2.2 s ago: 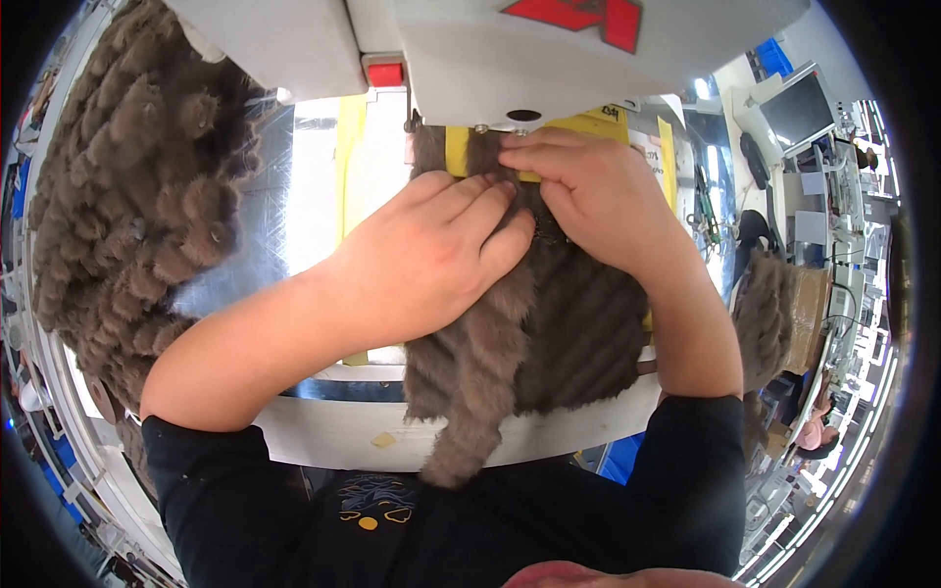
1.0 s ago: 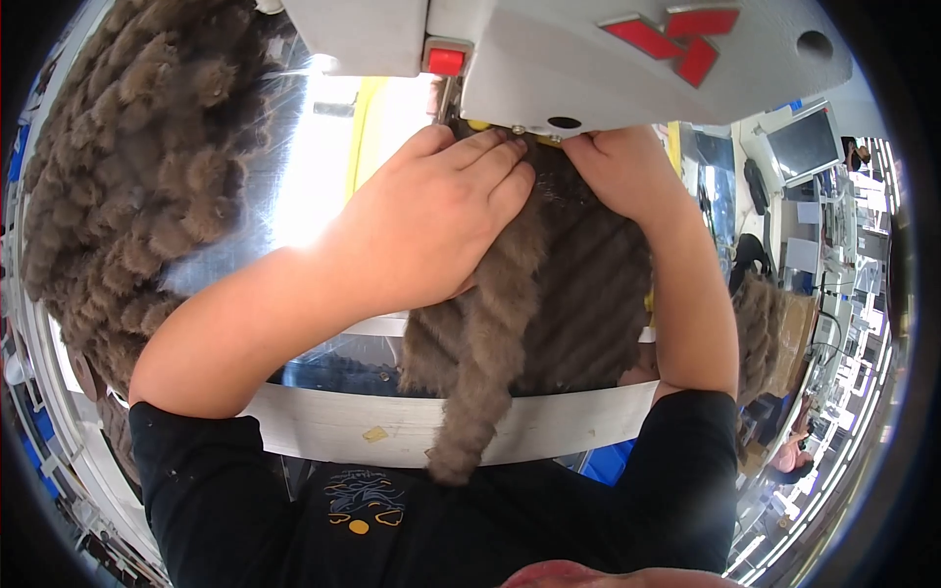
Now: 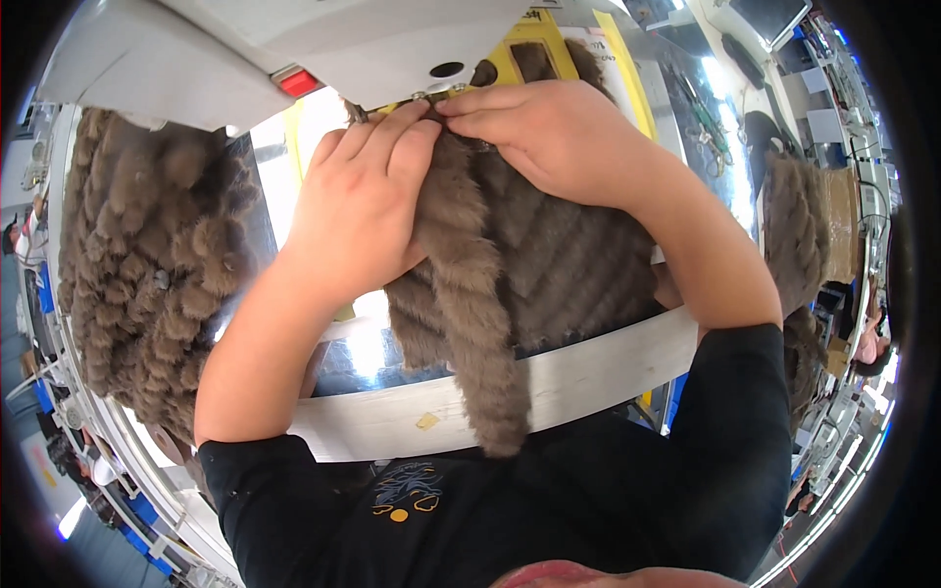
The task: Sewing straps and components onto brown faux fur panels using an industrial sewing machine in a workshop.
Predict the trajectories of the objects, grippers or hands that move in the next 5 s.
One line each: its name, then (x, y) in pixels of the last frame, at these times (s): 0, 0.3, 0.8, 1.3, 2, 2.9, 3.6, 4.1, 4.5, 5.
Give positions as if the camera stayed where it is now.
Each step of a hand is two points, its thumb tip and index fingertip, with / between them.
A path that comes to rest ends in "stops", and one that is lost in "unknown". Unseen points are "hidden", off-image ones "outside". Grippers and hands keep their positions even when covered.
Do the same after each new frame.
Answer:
brown faux fur strap: (465, 265) (453, 267) (448, 277) (449, 288) (452, 292) (324, 348) (353, 406) (377, 368) (392, 380) (419, 385)
brown faux fur panel with silver emblem: (515, 220) (506, 231) (500, 241) (495, 251) (496, 247) (426, 219) stops
left hand: (400, 216)/(429, 125) (396, 215)/(420, 117) (394, 219)/(415, 138) (404, 244)/(424, 164) (409, 248)/(427, 160) (329, 412)/(290, 352) outside/(377, 526) (395, 345)/(338, 269) (398, 344)/(397, 310) (464, 436)/(446, 344)
right hand: (497, 133)/(456, 123) (487, 145)/(452, 130) (489, 155)/(465, 150) (492, 178)/(477, 181) (493, 185)/(461, 173) (502, 159)/(472, 146) (340, 401)/(361, 416) (390, 412)/(422, 411) (408, 468)/(444, 464) (443, 454)/(476, 452)

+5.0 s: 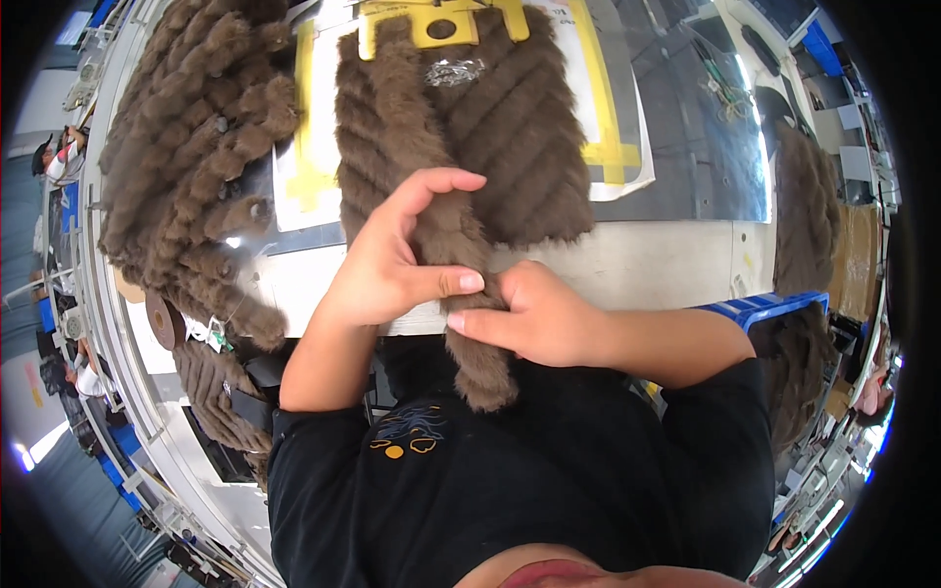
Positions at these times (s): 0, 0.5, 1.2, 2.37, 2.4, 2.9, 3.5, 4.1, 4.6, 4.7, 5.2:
brown faux fur strap: (444, 228) (443, 228) (431, 177) (489, 161) (483, 158) (494, 138) (495, 139) (487, 144) (480, 143) stops
left hand: (479, 287)/(477, 185) (480, 276)/(459, 178) (487, 311)/(494, 265) (562, 188)/(592, 143) (559, 182)/(600, 143) (487, 86)/(501, 67) (480, 73)/(495, 48) (473, 59)/(486, 44) (477, 57)/(480, 49) (474, 58)/(480, 47) (470, 56)/(477, 46)
right hand: (453, 313)/(486, 334) (472, 351)/(494, 360) (558, 324)/(589, 311) (588, 96)/(588, 107) (588, 79)/(587, 92) (500, 38)/(502, 14) (497, 32)/(497, 5) (515, 17)/(524, 13) (512, 18)/(525, 13) (509, 20)/(524, 15) (513, 11)/(525, 10)

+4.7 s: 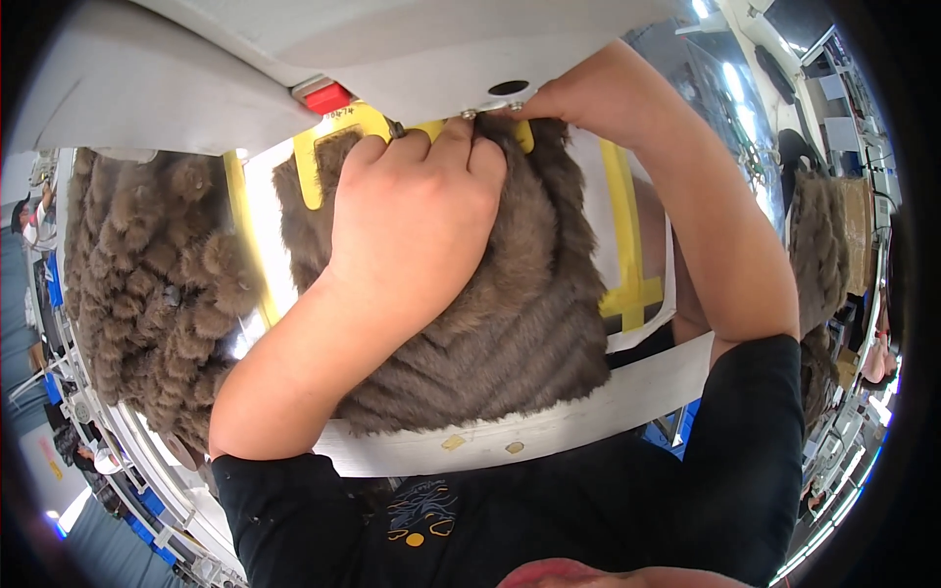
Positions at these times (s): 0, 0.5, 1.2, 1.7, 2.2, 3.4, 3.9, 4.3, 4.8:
brown faux fur strap: (478, 303) (470, 301) (479, 297) (475, 303) (474, 301) (488, 302) (497, 293) (522, 297) (538, 287)
brown faux fur panel with silver emblem: (448, 282) (448, 282) (448, 282) (448, 282) (448, 282) (448, 282) (448, 282) (453, 271) (451, 263)
left hand: (456, 181)/(462, 161) (449, 175)/(457, 160) (453, 182)/(457, 161) (456, 189)/(465, 159) (453, 188)/(464, 159) (468, 183)/(480, 161) (468, 187)/(484, 156) (488, 231)/(507, 176) (489, 224)/(499, 168)
right hand: (496, 107)/(514, 88) (500, 89)/(515, 80) (683, 93)/(680, 70) (559, 165)/(506, 136) (541, 164)/(515, 147) (558, 155)/(532, 145) (570, 131)/(513, 125) (577, 119)/(513, 109) (574, 109)/(523, 102)

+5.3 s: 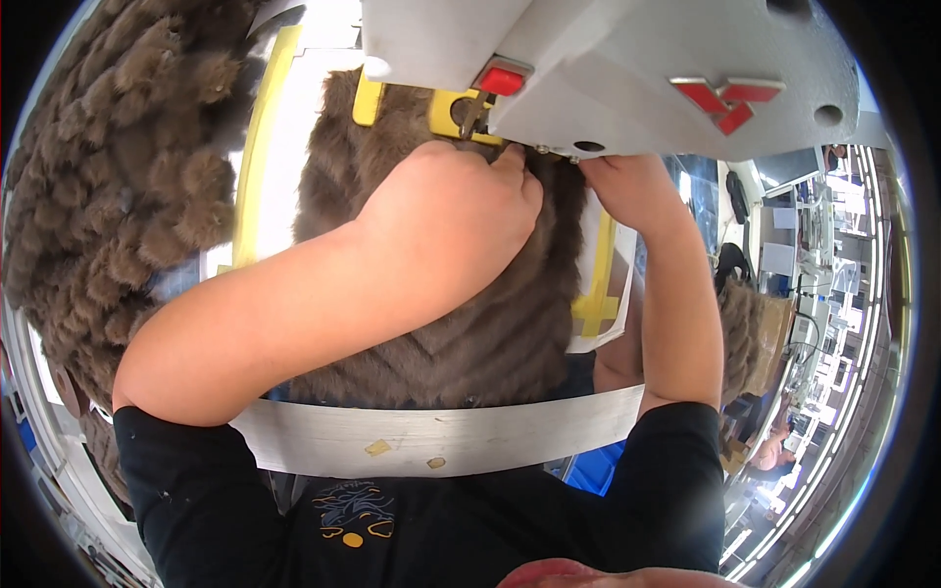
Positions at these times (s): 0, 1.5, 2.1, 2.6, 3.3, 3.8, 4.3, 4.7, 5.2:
brown faux fur strap: hidden (455, 286) (453, 306) (462, 327) (457, 326) (499, 318) (550, 359) (568, 398) (719, 393)
brown faux fur panel with silver emblem: (437, 247) (432, 262) (426, 275) (428, 288) (426, 284) (471, 285) (513, 310) (531, 348) (750, 381)
left hand: (479, 215)/(502, 176) (447, 185)/(462, 170) (452, 211)/(471, 188) (445, 244)/(470, 214) (454, 240)/(476, 206) (498, 278)/(513, 226) (506, 363)/(516, 354) (492, 450)/(543, 395) (514, 374)/(530, 318)
right hand: (582, 150)/(565, 131) (538, 200)/(513, 177) (534, 221)/(521, 204) (539, 235)/(533, 227) (542, 229)/(523, 220) (588, 250)/(561, 223) (631, 290)/(629, 250) (616, 332)/(618, 290) (804, 370)/(806, 347)

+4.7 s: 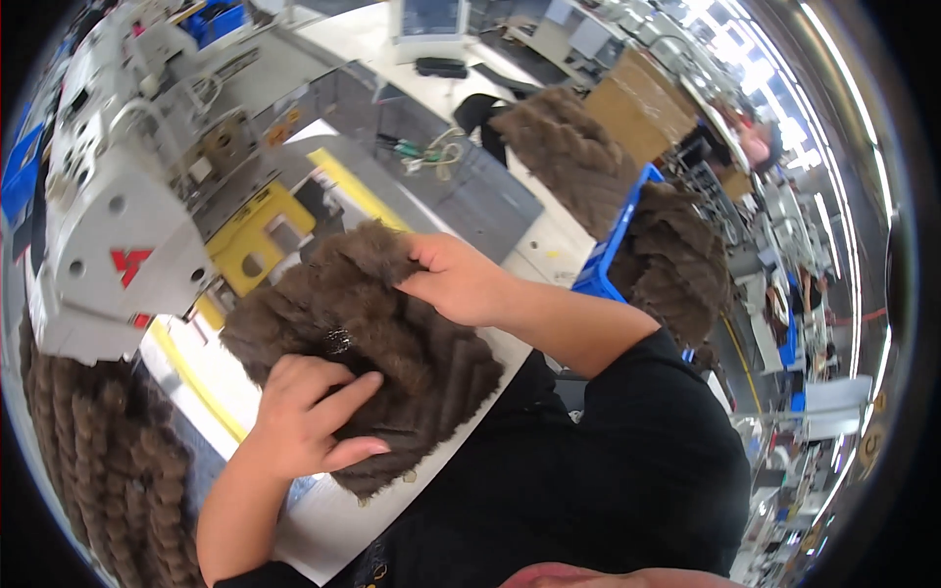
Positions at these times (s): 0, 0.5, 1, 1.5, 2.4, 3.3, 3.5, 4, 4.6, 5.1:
brown faux fur strap: (404, 365) (598, 189) (598, 172) (589, 163) hidden hidden hidden hidden hidden hidden
brown faux fur panel with silver emblem: (368, 357) (595, 151) (583, 156) (583, 148) (567, 146) stops
left hand: (388, 445)/(370, 385) (356, 388)/(331, 348) (344, 371)/(328, 340) (342, 371)/(329, 340) (352, 348)/(333, 327) outside outside outside outside outside
right hand: (396, 287)/(362, 267) (633, 79)/(613, 65) (599, 129)/(613, 126) (612, 109)/(611, 106) (355, 168)/(343, 155) (442, 469)/(412, 458) (632, 568)/outside outside (518, 580)/(490, 559) (395, 554)/(411, 552)

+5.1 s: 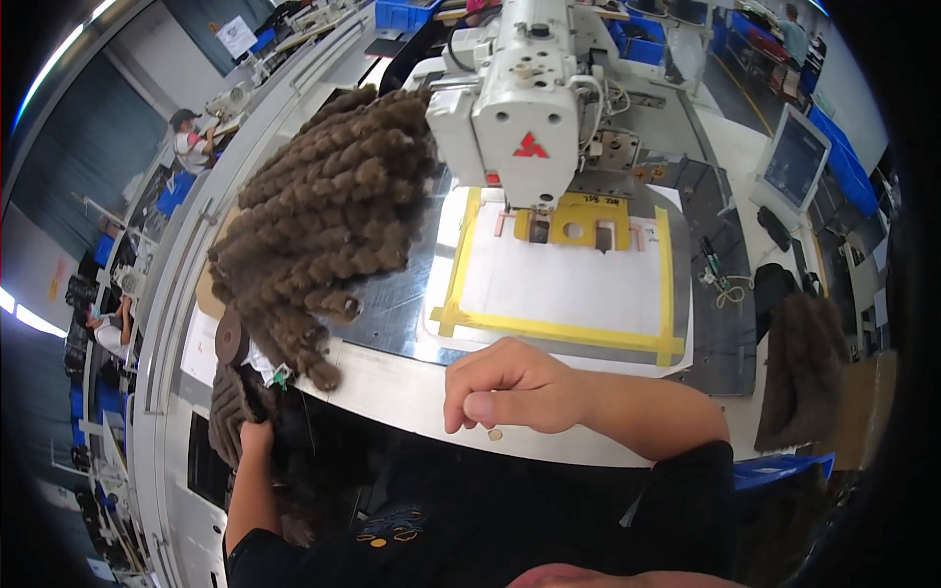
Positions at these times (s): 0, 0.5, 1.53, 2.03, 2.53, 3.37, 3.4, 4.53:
brown faux fur panel with black ribbons: (240, 412) (235, 409) (529, 365) (536, 352) (550, 372) (552, 377) (551, 375) (568, 343)
left hand: (268, 420)/(258, 422) (210, 411)/(218, 413) (449, 331)/(452, 243) (467, 337)/(490, 294) (529, 281)/(536, 271) (503, 227)/(497, 237) (497, 227)/(489, 236) (483, 223)/(481, 216)
right hand: (467, 408)/(457, 432) (446, 400)/(450, 426) (614, 351)/(620, 291) (638, 376)/(645, 334) (606, 308)/(601, 286) (622, 252)/(630, 258) (627, 251)/(636, 257) (651, 237)/(656, 237)

